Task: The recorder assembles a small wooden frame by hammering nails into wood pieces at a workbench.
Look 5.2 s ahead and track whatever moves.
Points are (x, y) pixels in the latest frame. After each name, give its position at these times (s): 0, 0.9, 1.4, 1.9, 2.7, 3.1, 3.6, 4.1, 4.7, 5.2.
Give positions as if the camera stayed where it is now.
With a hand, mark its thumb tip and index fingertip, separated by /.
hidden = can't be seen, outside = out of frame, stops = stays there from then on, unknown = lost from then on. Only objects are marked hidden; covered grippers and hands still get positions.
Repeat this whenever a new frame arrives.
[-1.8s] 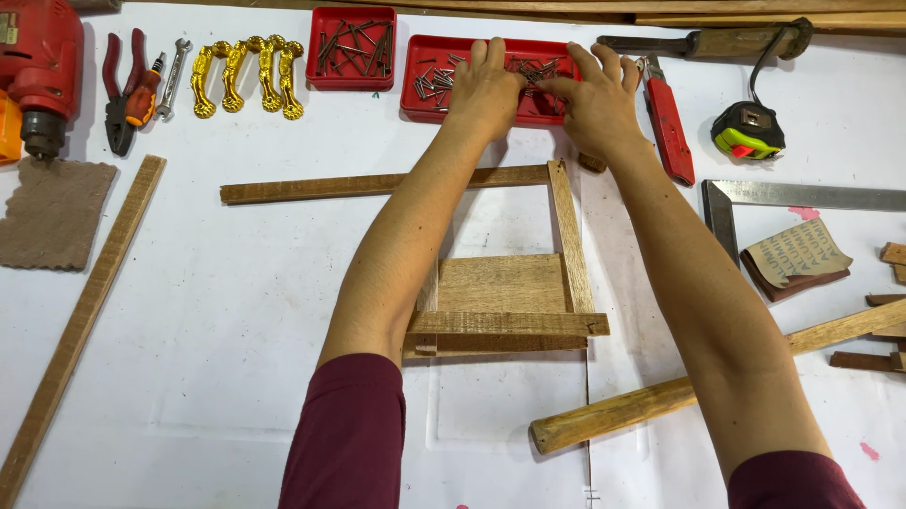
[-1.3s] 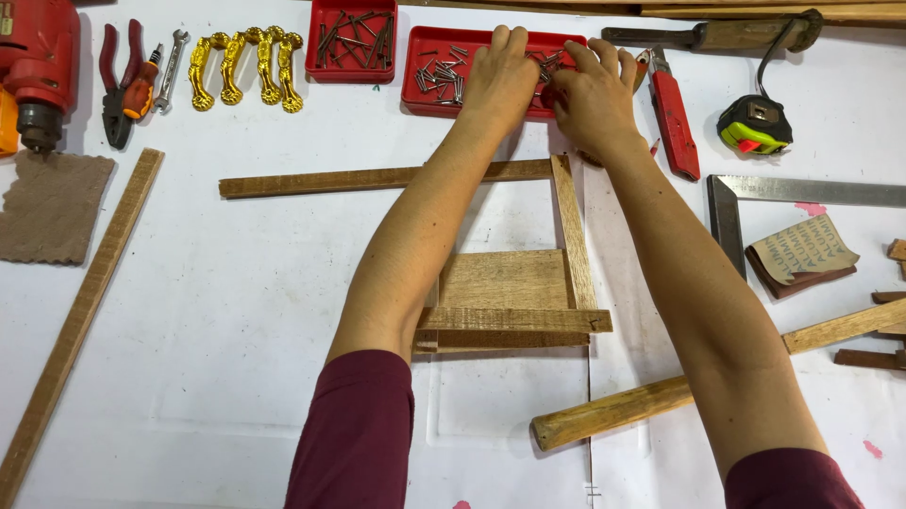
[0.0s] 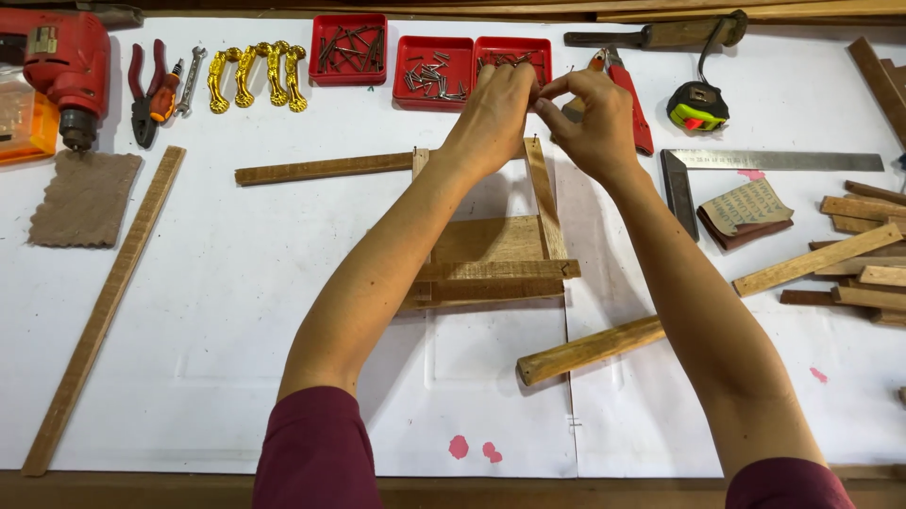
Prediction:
claw hammer with wooden handle: (623, 338) (623, 338) (623, 338) (599, 343) (585, 287) (427, 271) (390, 276) stops
small metal nail: (537, 96) (616, 244) (663, 319) (676, 333) (593, 312) (465, 293) (417, 289) stops
left hand: (521, 107)/(527, 95) (604, 250)/(609, 249) (665, 353)/(657, 330) (654, 356)/(660, 342) (597, 329)/(585, 284) (446, 293)/(428, 283) (397, 298)/(385, 272) (411, 303)/(388, 267) (415, 300)/(390, 267) (403, 293)/(389, 264)
right hand: (537, 106)/(545, 97) (617, 247)/(620, 239) (666, 323)/(667, 316) (685, 338)/(681, 327) (603, 325)/(607, 317) (475, 304)/(474, 296) (432, 290)/(427, 284) stops

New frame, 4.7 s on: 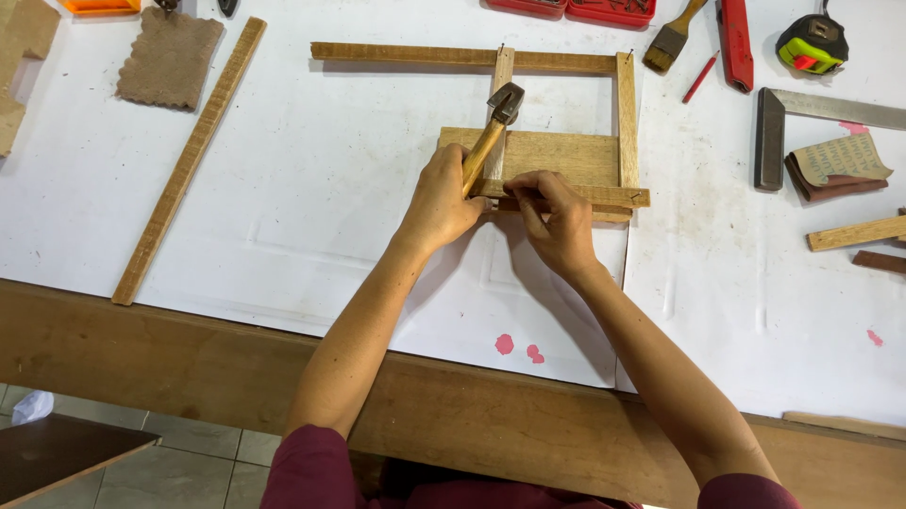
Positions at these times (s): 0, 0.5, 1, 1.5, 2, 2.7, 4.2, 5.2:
small metal nail: (504, 188) (505, 187) (496, 179) (499, 181) (497, 184) (496, 179) (483, 176) (489, 180)
left hand: (491, 204)/(470, 168) (480, 195)/(469, 165) (480, 198)/(470, 165) (480, 198)/(469, 162) (477, 198)/(469, 161) (473, 195)/(469, 161) (477, 197)/(468, 156) (480, 184)/(467, 158)
right hand: (516, 192)/(514, 186) (519, 189)/(513, 184) (507, 187)/(502, 174) (509, 185)/(506, 174) (507, 185)/(507, 177) (517, 188)/(499, 174) (494, 188)/(487, 170) (497, 189)/(498, 177)

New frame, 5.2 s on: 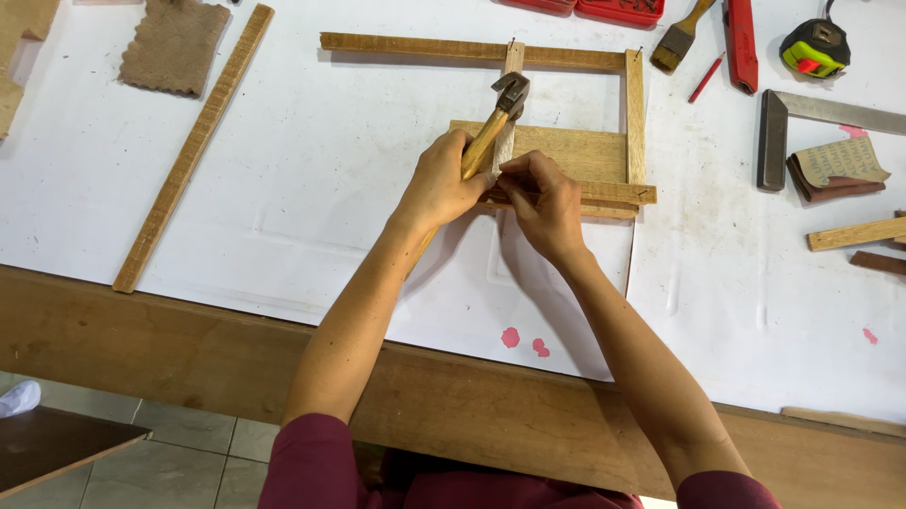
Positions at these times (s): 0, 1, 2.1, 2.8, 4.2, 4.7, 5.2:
claw hammer with wooden handle: (463, 177) (428, 232) (456, 195) (462, 192) (457, 207) stops
left hand: (490, 178)/(477, 152) (470, 209)/(457, 172) (488, 197)/(473, 181) (486, 197)/(479, 182) (482, 184)/(473, 170) stops
right hand: (507, 184)/(509, 171) (507, 183)/(524, 149) (511, 185)/(532, 134) (513, 183)/(530, 134) (511, 179)/(518, 155) (509, 182)/(516, 163) (504, 190)/(512, 174)

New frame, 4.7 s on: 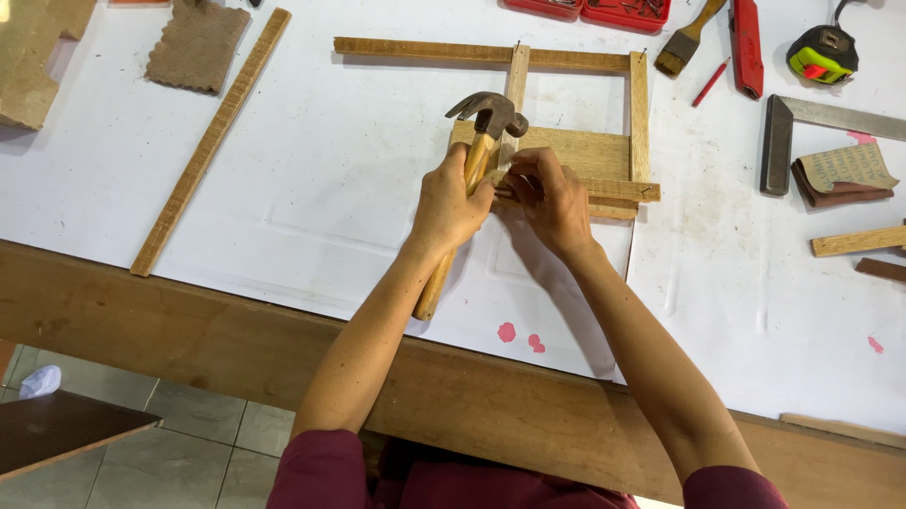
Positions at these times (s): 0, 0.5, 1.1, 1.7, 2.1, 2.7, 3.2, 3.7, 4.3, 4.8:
claw hammer with wooden handle: (459, 204) (458, 205) (435, 223) (432, 226) (426, 219) (431, 214) (426, 220) (426, 223) (440, 205) (462, 204)
left hand: (485, 181)/(476, 167) (487, 181)/(476, 163) (484, 196)/(470, 158) (480, 201)/(475, 152) (481, 189)/(472, 150) (485, 184)/(476, 152) (478, 192)/(469, 156) (475, 194)/(466, 158) (488, 175)/(471, 173) (511, 183)/(497, 168)
right hand: (513, 178)/(520, 158) (508, 185)/(517, 169) (509, 179)/(532, 146) (508, 181)/(530, 141) (506, 185)/(532, 143) (509, 183)/(536, 138) (512, 182)/(534, 137) (509, 181)/(533, 138) (514, 180)/(530, 132) (528, 165)/(542, 130)

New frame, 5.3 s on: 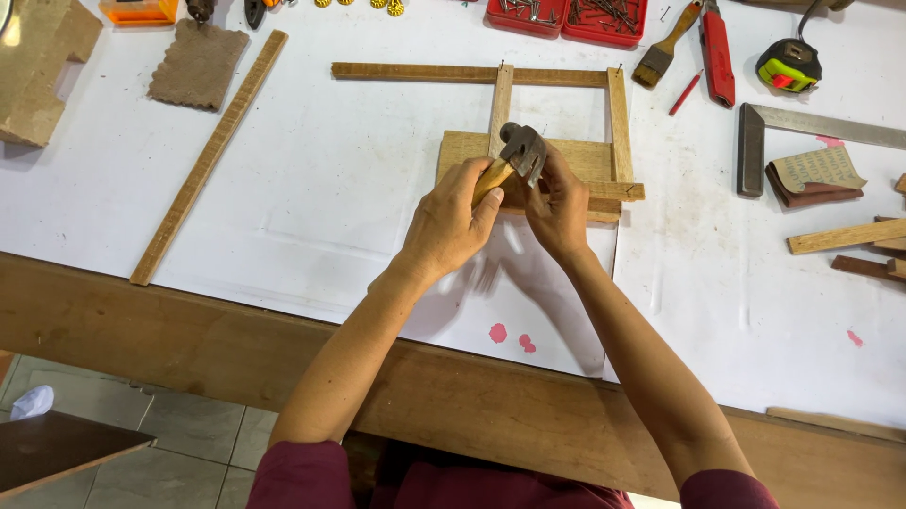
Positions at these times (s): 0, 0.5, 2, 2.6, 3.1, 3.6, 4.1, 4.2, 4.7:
claw hammer with wooden handle: (456, 208) (428, 204) (221, 178) (283, 75) (303, 39) (309, 30) (307, 27) (305, 27) (319, 15)
left hand: (497, 193)/(489, 163) (463, 190)/(457, 156) (256, 149)/(234, 120) (322, 62)/(314, 34) (350, 43)/(356, 16) (362, 45)/(367, 16) (358, 43)/(366, 0) (366, 45)/(372, 3) (443, 105)/(454, 71)
right hand: (522, 173)/(529, 136) (491, 169)/(517, 119) (279, 128)/(271, 81) (350, 51)/(347, 5) (378, 42)/(376, 5) (380, 50)/(385, 10) (375, 51)/(380, 12) (381, 50)/(381, 13) (463, 98)/(460, 71)

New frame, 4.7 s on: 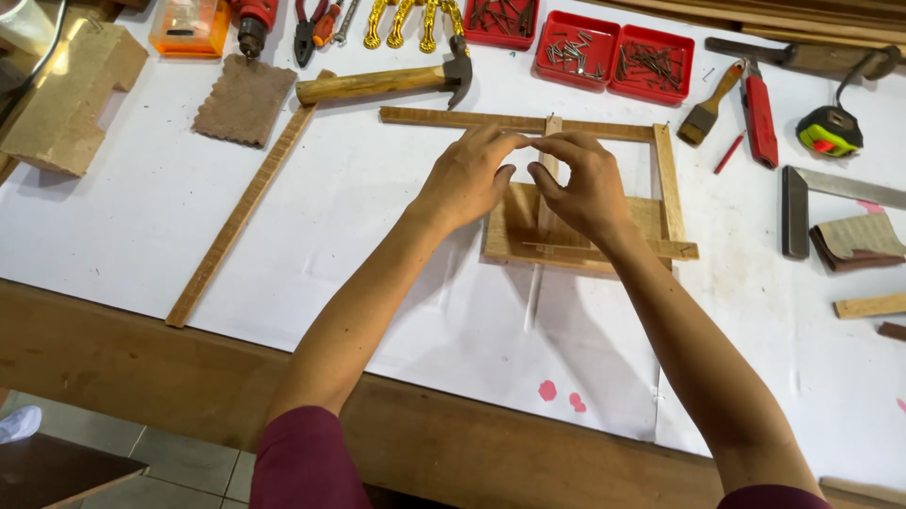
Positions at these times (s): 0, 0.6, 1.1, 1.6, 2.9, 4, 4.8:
small wooden frame of nailed strips: (548, 184) (548, 184) (544, 180) (549, 149) (516, 140) (484, 150) (247, 209)
left hand: (509, 173)/(525, 141) (533, 198)/(538, 185) (568, 175)/(549, 148) (570, 150)/(547, 101) (534, 130)/(511, 55) (507, 149)/(473, 111) (242, 236)/(143, 212)
right hand: (533, 168)/(532, 142) (603, 219)/(607, 198) (646, 190)/(682, 154) (688, 165)/(747, 118) (681, 155)/(714, 112) (650, 153)/(689, 101) (399, 170)/(386, 122)

